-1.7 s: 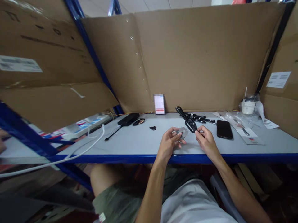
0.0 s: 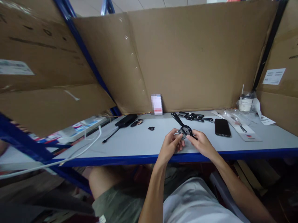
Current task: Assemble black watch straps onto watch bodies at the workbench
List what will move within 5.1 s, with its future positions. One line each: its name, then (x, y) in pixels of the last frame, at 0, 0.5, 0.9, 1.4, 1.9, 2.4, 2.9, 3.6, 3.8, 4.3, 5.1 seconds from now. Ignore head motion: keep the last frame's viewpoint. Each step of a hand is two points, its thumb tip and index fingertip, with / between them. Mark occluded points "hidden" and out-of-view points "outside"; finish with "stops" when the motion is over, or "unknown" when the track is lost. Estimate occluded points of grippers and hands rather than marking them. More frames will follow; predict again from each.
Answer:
black watch strap with case: (186, 130) (188, 129) (184, 133) (183, 135) (182, 136) (182, 136) (183, 136) (185, 133) (186, 132) (219, 122) (226, 121)
silver square plate: (182, 134) (182, 135) (185, 132) (185, 134) (184, 136) (184, 136) (185, 135) (187, 132) (187, 131) (220, 119) (228, 120)
small black cover piece: (151, 128) (151, 128) (151, 128) (151, 128) (151, 128) (151, 128) (151, 128) (151, 128) (153, 129) (154, 128) (187, 122)
left hand: (185, 133)/(182, 136) (186, 134)/(182, 139) (185, 135)/(182, 139) (186, 132)/(182, 139) (184, 133)/(179, 141) (184, 132)/(179, 142) (185, 132)/(179, 142) (146, 130)/(147, 127) (149, 134)/(154, 128) (151, 135)/(155, 128) (206, 130)/(216, 122)
right hand: (186, 136)/(190, 140) (187, 135)/(190, 139) (186, 136)/(189, 143) (187, 135)/(192, 144) (186, 136)/(191, 145) (187, 137)/(192, 145) (187, 136)/(192, 145) (190, 134)/(191, 143) (190, 132)/(192, 142) (220, 120)/(218, 128) (228, 122)/(223, 129)

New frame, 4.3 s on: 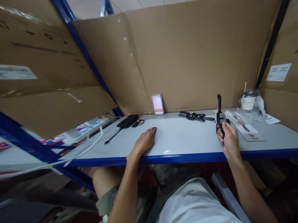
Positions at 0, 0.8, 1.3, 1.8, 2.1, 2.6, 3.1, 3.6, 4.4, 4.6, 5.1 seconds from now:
black watch strap with case: (220, 121) (228, 120) (220, 122) (210, 125) (210, 125) (184, 127) (181, 130) (182, 128) (183, 127) (181, 128) (177, 133)
silver square plate: (222, 118) (230, 119) (222, 120) (213, 124) (212, 123) (186, 125) (182, 128) (183, 127) (185, 125) (184, 125) hidden
small black cover piece: (155, 129) (187, 122) (187, 122) (187, 122) (181, 125) (172, 130) (162, 135) (175, 128) (173, 129) (173, 129) (177, 129)
left hand: (152, 135)/(156, 129) (208, 130)/(217, 121) (183, 140)/(191, 132) (156, 131)/(158, 126) (193, 129)/(191, 122) (163, 140)/(168, 135) (165, 137)/(166, 132) (175, 128)/(174, 127) (177, 129)/(174, 131) (178, 129)/(173, 132) (180, 128)/(177, 133)
right hand: (222, 120)/(219, 128) (230, 121)/(225, 129) (224, 122)/(220, 130) (214, 126)/(216, 136) (214, 126)/(216, 137) (191, 127)/(190, 134) (187, 132)/(187, 137) (189, 131)/(188, 133) (189, 128)/(187, 134) (188, 129)/(187, 134) (182, 133)/(185, 142)

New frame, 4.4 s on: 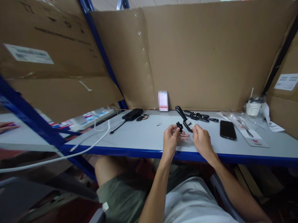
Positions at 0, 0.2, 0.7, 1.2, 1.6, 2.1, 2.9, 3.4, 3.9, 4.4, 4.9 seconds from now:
black watch strap with case: (188, 126) (186, 127) (182, 130) (183, 132) (183, 132) (182, 133) (182, 133) (183, 132) stops
small black cover piece: (180, 126) (180, 126) (183, 127) (185, 130) (185, 132) (184, 132) (184, 132) (185, 131) (187, 129) (185, 130) (183, 130)
left hand: (183, 126)/(179, 129) (184, 127)/(178, 130) (185, 127)/(181, 131) (186, 129)/(182, 133) (186, 126)/(183, 134) (185, 127)/(181, 134) (186, 128)/(182, 135) (186, 127)/(183, 135) (153, 126)/(154, 120) (156, 126)/(156, 125) (156, 125)/(157, 122)
right hand: (193, 128)/(191, 133) (192, 128)/(191, 133) (187, 132)/(189, 140) (186, 133)/(186, 141) (187, 134)/(185, 141) (187, 134)/(186, 141) (186, 135)/(188, 143) (187, 133)/(189, 142) (189, 132)/(192, 141) (188, 132)/(191, 142) (187, 132)/(189, 141)

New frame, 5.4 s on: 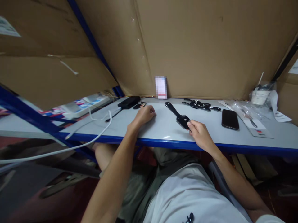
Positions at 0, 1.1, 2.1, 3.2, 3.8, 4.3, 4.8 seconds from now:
black watch strap with case: (183, 121) (183, 121) (181, 126) stops
small black cover piece: (184, 120) (185, 120) (182, 124) stops
left hand: (155, 114)/(155, 114) (182, 121)/(185, 123) (181, 124)/(181, 126) (179, 126)/(179, 127) (179, 126)/(180, 130) (180, 125)/(181, 130) (180, 124)/(178, 124)

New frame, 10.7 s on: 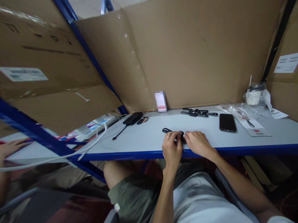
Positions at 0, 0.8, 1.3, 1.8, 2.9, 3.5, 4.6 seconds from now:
left hand: (178, 136)/(182, 133) (174, 138)/(180, 134) (176, 138)/(182, 136) (177, 138)/(184, 135) (176, 139)/(181, 132) (174, 139)/(180, 137) (177, 135)/(176, 129)

